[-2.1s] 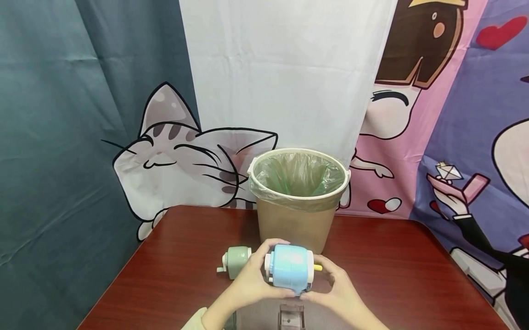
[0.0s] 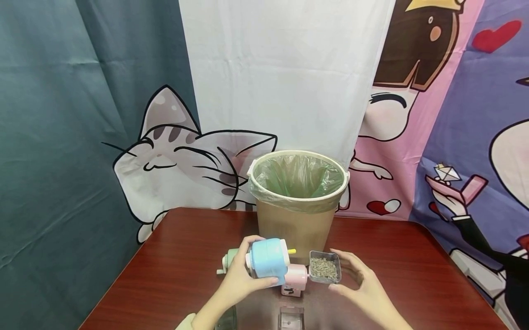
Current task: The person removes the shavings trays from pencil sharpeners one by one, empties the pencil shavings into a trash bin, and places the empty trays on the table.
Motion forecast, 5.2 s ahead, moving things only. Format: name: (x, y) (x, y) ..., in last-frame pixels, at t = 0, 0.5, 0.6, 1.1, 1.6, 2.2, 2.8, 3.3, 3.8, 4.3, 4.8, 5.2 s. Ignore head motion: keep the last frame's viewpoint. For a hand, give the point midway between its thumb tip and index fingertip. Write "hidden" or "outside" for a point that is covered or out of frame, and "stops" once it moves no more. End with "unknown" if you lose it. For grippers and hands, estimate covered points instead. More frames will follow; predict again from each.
blue pencil sharpener: (269, 259) (276, 262) (278, 263) (304, 267) (324, 271) (348, 259) (369, 265) (368, 270) (366, 276) stops
clear blue shavings tray: (325, 268) (340, 262) (344, 260) (355, 255) (369, 251) (398, 247) (414, 249) (413, 252) (412, 252) (420, 255) (416, 252) (405, 248)
left hand: (270, 261) (277, 265) (279, 266) (307, 268) (327, 272) (349, 261) (371, 265) (371, 271) (366, 277) (368, 279) (371, 274) (374, 273)
right hand: (331, 268) (347, 263) (351, 262) (363, 258) (376, 253) (407, 249) (422, 253) (421, 255) (420, 257) (427, 259) (422, 255) (411, 251)

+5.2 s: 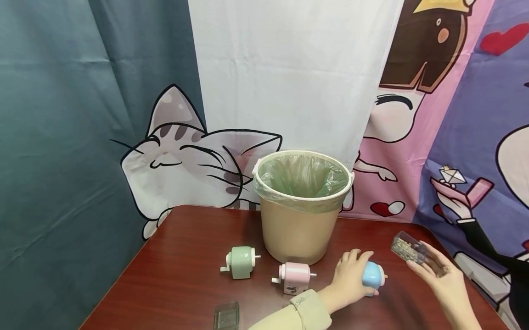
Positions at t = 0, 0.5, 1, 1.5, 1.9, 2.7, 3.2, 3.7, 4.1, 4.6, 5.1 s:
clear blue shavings tray: (409, 249) (383, 242) (361, 243) (341, 230) (336, 219) (338, 185) (335, 153) (322, 128) (314, 141) (308, 152) (310, 157)
left hand: (377, 274) (366, 272) (339, 264) (303, 238) (272, 193) (260, 165) (261, 170) stops
right hand: (415, 252) (391, 245) (367, 246) (347, 233) (344, 221) (345, 184) (345, 149) (328, 121) (320, 136) (312, 149) (305, 156)

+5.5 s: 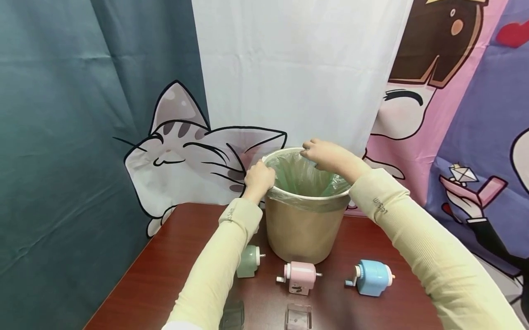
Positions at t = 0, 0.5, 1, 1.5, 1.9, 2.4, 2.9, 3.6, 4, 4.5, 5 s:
clear blue shavings tray: hidden hidden hidden (311, 171) (307, 159) (309, 156) (319, 159) (348, 190) (361, 220) (370, 264) (374, 304)
left hand: (264, 168) (264, 168) (264, 168) (264, 168) (265, 168) (264, 162) (252, 161) (240, 197) (232, 217) (223, 232) (214, 234)

